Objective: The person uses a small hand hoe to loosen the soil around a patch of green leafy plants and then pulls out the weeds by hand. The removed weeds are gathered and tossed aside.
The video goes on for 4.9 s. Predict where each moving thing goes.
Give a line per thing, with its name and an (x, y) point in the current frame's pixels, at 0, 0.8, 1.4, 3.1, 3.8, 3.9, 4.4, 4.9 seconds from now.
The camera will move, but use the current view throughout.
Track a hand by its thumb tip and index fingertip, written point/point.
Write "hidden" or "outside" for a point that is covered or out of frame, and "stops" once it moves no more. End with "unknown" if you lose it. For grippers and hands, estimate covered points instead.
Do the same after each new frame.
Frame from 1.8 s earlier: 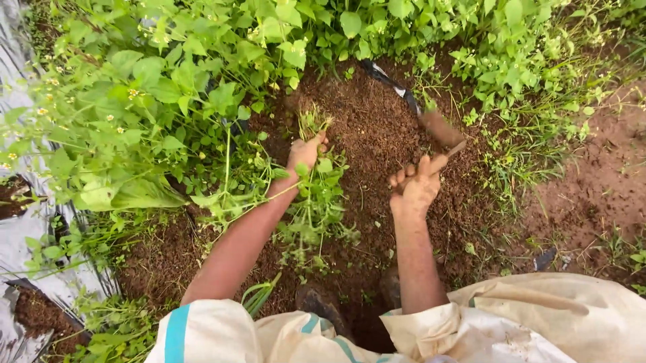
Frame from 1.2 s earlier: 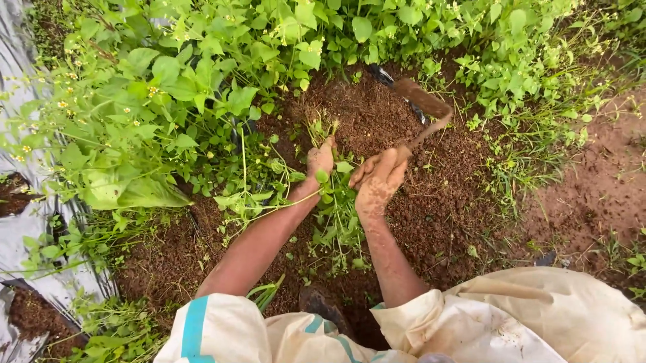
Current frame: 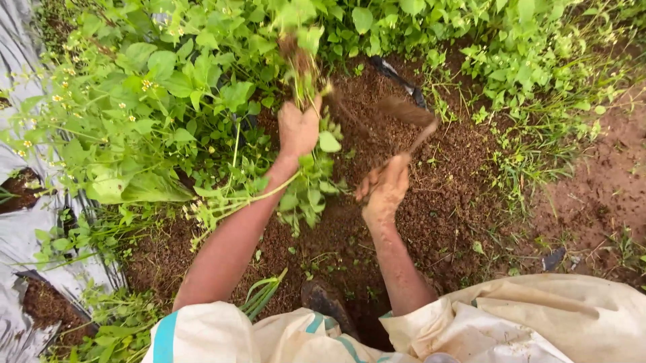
small hand hoe with wooden handle: (424, 134) (433, 146) (460, 129) (465, 173) stops
bunch of leafy weeds with roots: (308, 151) (343, 164) (345, 195) outside (299, 213) (332, 211) (336, 205) (342, 209)
broad-leafed weed stalk: hidden hidden hidden hidden hidden hidden (271, 75) (320, 133)
left hand: (319, 102)/(317, 127) (332, 99)/(331, 112) (365, 146)/(364, 157) outside (240, 194)/(252, 202) (273, 198)/(278, 204) (295, 216)/(304, 220) (297, 194)/(314, 211)
right hand: (403, 158)/(381, 167) (408, 177)/(388, 169) (442, 142)/(416, 153) (327, 176)/(326, 172) (356, 157)/(359, 152) (379, 144)/(389, 136) (293, 134)/(290, 137) (276, 146)/(274, 149)

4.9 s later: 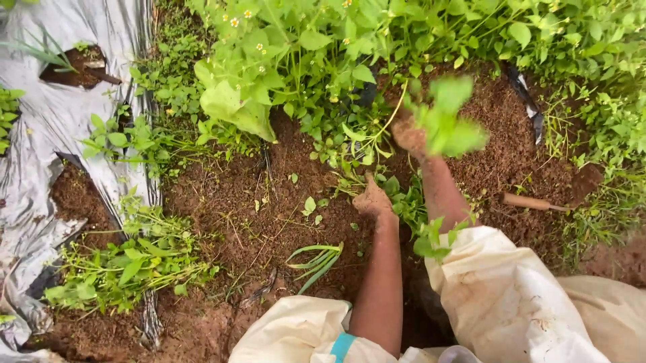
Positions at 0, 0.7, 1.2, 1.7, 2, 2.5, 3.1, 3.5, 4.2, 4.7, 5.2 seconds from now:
bunch of leafy weeds with roots: (404, 202) (434, 208) (393, 223) (398, 219) (420, 228) (398, 215) (389, 212) (393, 217) (407, 240) (392, 220) (414, 219)
broad-leafed weed stalk: (442, 119) (398, 110) (382, 104) hidden hidden hidden hidden hidden hidden hidden hidden
long forked weed stem: hidden hidden hidden hidden hidden hidden (421, 90) (468, 138) hidden hidden hidden
left hand: (364, 172)/(371, 194) (374, 163)/(370, 184) (373, 191)/(378, 208) (366, 192)/(377, 208) (377, 181)/(375, 182) (374, 194)/(372, 187) (361, 204)/(371, 185) (366, 187)/(377, 191) (361, 199)/(377, 186) (358, 195)/(369, 199) (379, 177)/(392, 180)
right hand: (386, 116)/(382, 119) (394, 171)/(381, 164) (391, 96)/(390, 100) (451, 103)/(435, 118) (408, 164)/(397, 164) (389, 112)/(385, 102) (403, 101)/(394, 108) (449, 149)/(431, 162) (393, 175)/(390, 150) (387, 146)/(387, 143) (454, 167)/(456, 164)

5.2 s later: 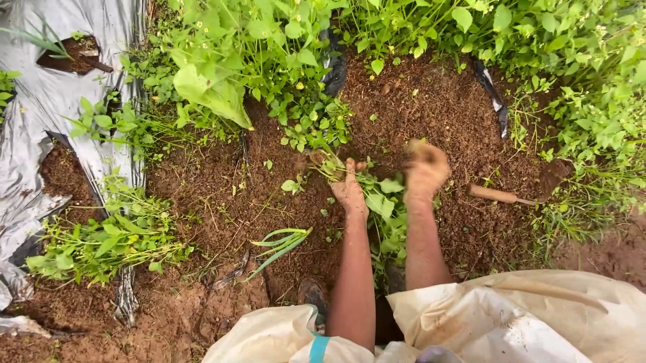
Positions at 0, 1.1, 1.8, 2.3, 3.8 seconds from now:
small hand hoe with wooden handle: (518, 199) (534, 128) (375, 114) (387, 109) (359, 116)
bunch of leafy weeds with roots: (380, 204) (392, 164) (380, 191) (389, 192) (391, 190)
left hand: (347, 162)/(360, 167) (349, 138)/(351, 139) (335, 142)/(342, 139) (335, 144)/(339, 152) (334, 147)/(348, 147)
right hand: (409, 149)/(411, 147) (509, 130)/(500, 128) (374, 130)/(364, 141) (368, 136)/(370, 133) (361, 142)/(362, 135)

